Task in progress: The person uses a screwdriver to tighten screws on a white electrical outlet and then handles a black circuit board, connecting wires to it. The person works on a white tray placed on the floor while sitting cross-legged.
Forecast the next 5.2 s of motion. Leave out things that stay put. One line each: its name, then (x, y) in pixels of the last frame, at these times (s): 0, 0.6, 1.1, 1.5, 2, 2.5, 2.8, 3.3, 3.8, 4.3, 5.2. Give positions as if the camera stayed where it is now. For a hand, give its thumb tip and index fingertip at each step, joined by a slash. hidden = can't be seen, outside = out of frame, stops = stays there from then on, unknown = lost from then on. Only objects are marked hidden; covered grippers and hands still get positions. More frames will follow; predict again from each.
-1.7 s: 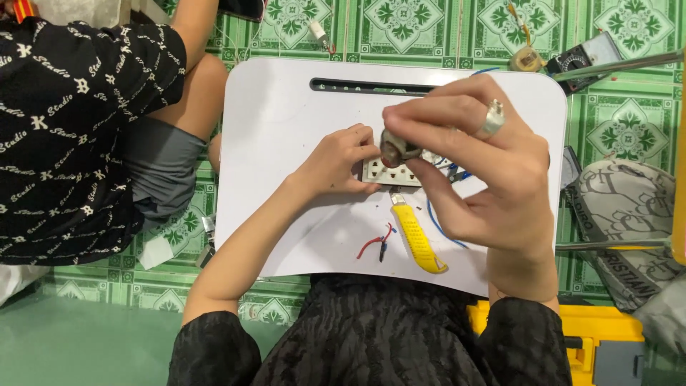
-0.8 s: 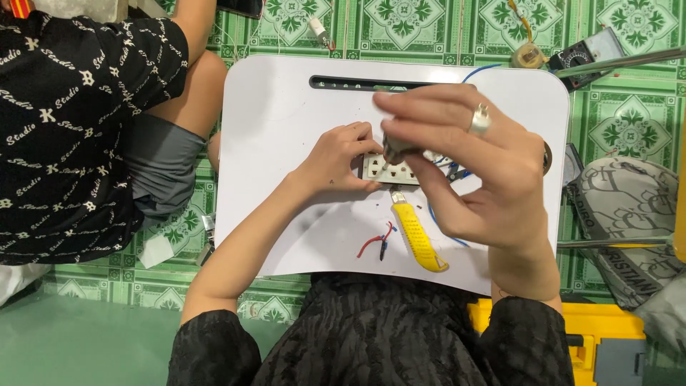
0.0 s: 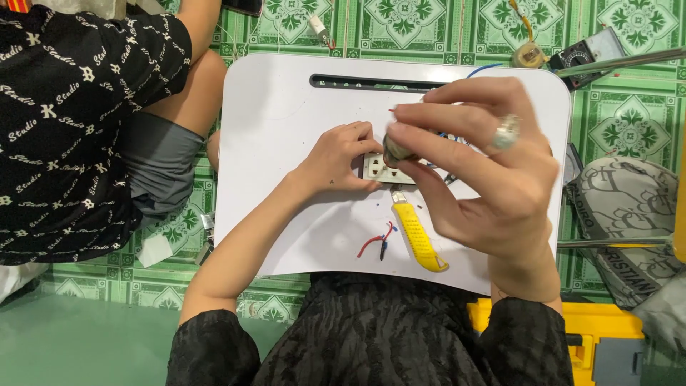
red and white screwdriver: (394, 148) (405, 132) (415, 145) (399, 160) (517, 157) hidden hidden hidden hidden hidden outside
white outlet cover: (390, 169) (390, 174) (396, 174) (393, 176) (395, 159) (371, 146) (374, 147) (388, 145) (390, 148) (398, 150) (397, 139)
left hand: (380, 183)/(379, 157) (393, 184)/(389, 157) (392, 184)/(388, 154) (389, 183)/(375, 165) (390, 173)/(388, 139) (369, 135)/(377, 133) (368, 129)/(378, 123) (363, 131)/(379, 124) (366, 141)/(380, 126) (372, 145)/(383, 139) (359, 159)/(383, 139)
right hand: (397, 145)/(395, 130) (397, 141)/(395, 132) (418, 139)/(399, 132) (400, 152)/(390, 135) (545, 168)/(642, 137) (550, 150)/(596, 128) (571, 188)/(606, 175) (593, 175)/(617, 159) (589, 172)/(605, 155) (588, 173)/(606, 156) (644, 217)/(658, 202)

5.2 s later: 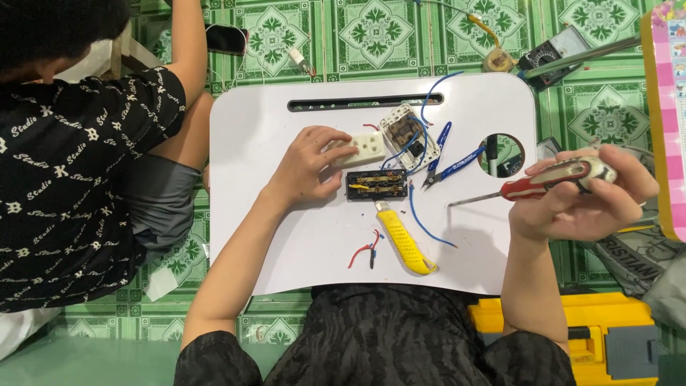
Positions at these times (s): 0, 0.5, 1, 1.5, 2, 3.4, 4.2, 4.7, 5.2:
red and white screwdriver: (527, 188) (493, 173) (462, 169) (405, 218) stops
white outlet cover: (358, 149) (368, 137) stops
black outlet base with brass contacts: (376, 184) (375, 185) (355, 156) (347, 144) (354, 148) (360, 157) stops
left hand: (337, 173)/(356, 152) (371, 200)/(371, 167) (345, 166)/(328, 112) (333, 154)/(332, 108) (338, 151)/(340, 111) (345, 166)/(332, 134) (350, 170)/(345, 123) stops
right hand: (577, 191)/(588, 177) (565, 139)/(575, 140) (512, 110)/(514, 129) (457, 141)/(472, 159) (394, 169)/(392, 162) (399, 164)/(402, 163) (394, 172)/(396, 167) (395, 170)/(395, 164) (395, 168)/(400, 164)

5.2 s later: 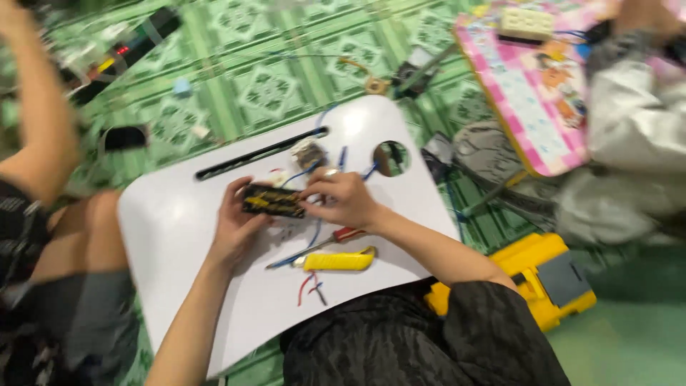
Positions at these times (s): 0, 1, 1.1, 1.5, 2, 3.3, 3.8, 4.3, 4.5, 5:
black outlet base with brass contacts: (273, 200) (272, 202) (271, 202) (271, 203) (272, 203) (268, 207) (269, 216) (256, 215) stops
left hand: (269, 220)/(251, 178) (269, 219)/(248, 179) (268, 220)/(249, 180) (261, 219)/(246, 183) (261, 219)/(247, 184) (261, 218)/(253, 189) (286, 232)/(253, 199) (293, 215)/(247, 208) (284, 216)/(239, 214) (283, 220)/(238, 215)
right hand: (300, 201)/(302, 196) (297, 201)/(297, 200) (297, 200)/(299, 195) (299, 203)/(301, 199) (302, 199)/(299, 194) (299, 205)/(300, 201) (298, 206)/(295, 201) (304, 200)/(300, 197) (302, 208)/(296, 205) (299, 219)/(289, 211)

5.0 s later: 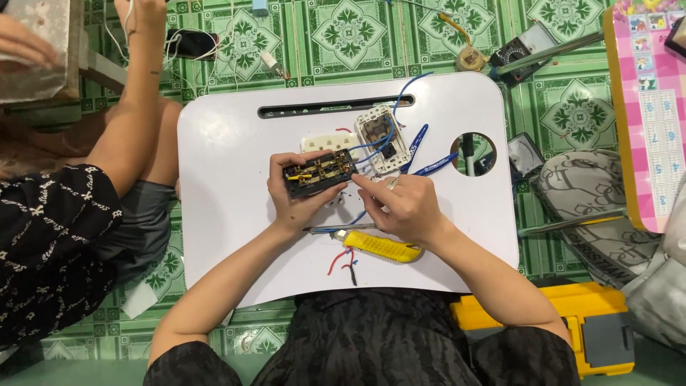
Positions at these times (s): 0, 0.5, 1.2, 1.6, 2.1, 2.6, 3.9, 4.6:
black outlet base with brass contacts: (319, 174) (323, 178) (323, 176) (323, 176) (322, 173) (329, 180) (331, 180) (333, 185)
left hand: (347, 187)/(303, 167) (346, 190)/(305, 170) (346, 187)/(305, 169) (346, 188)/(306, 168) (347, 184)/(306, 166) (353, 192)/(317, 169) (354, 191)/(320, 168) (353, 203)/(323, 170)
right hand: (363, 191)/(356, 180) (367, 186)/(358, 171) (363, 195)/(353, 179) (361, 196)/(352, 179) (366, 190)/(358, 179) (367, 177)/(359, 169) (369, 177)/(364, 170) (368, 184)/(361, 178)

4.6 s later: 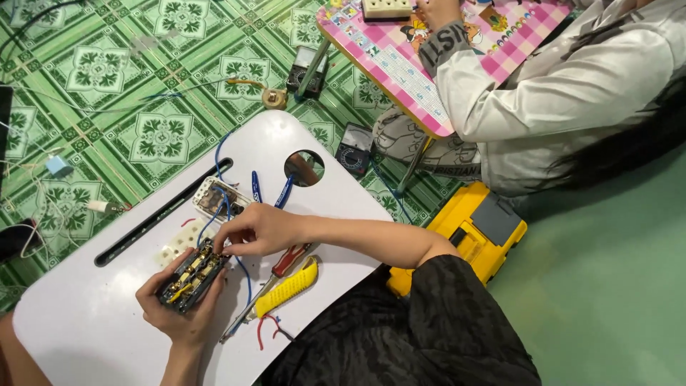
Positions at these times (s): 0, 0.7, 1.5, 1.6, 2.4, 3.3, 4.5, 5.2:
black outlet base with brass contacts: (193, 277) (197, 275) (190, 275) (190, 276) (185, 274) (190, 276) (172, 260) (173, 262)
left hand: (226, 277)/(171, 273) (230, 275)/(174, 269) (223, 274)/(167, 269) (222, 272)/(167, 269) (218, 269)/(164, 264) (216, 273)/(175, 273) (210, 262)/(165, 245) (206, 265)/(157, 240)
right hand: (225, 253)/(215, 253) (229, 249)/(220, 252) (224, 265)/(212, 252) (224, 268)/(214, 261) (221, 256)/(208, 254) (221, 251)/(218, 248) (218, 254)/(209, 253) (217, 264)/(218, 263)

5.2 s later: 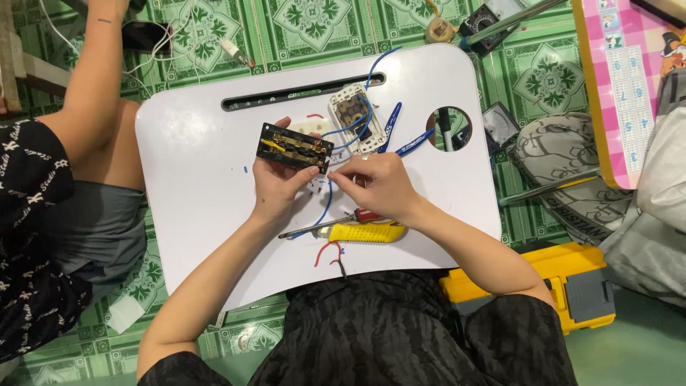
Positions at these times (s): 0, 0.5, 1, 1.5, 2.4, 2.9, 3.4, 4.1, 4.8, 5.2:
left hand: (321, 169)/(290, 119) (312, 160)/(286, 116) (312, 171)/(285, 122) (309, 169)/(287, 121) (311, 162)/(285, 125) (306, 166)/(282, 124) (311, 167)/(286, 128) (323, 169)/(284, 143) (321, 165)/(282, 135) (319, 164)/(278, 139)
right hand: (332, 174)/(332, 175) (335, 176)/(327, 165) (329, 184)/(321, 161) (328, 187)/(320, 165) (330, 195)/(324, 181) (330, 197)/(324, 184) (320, 185)/(324, 159) (330, 172)/(333, 165) (333, 182)/(334, 173) (337, 182)/(335, 178)

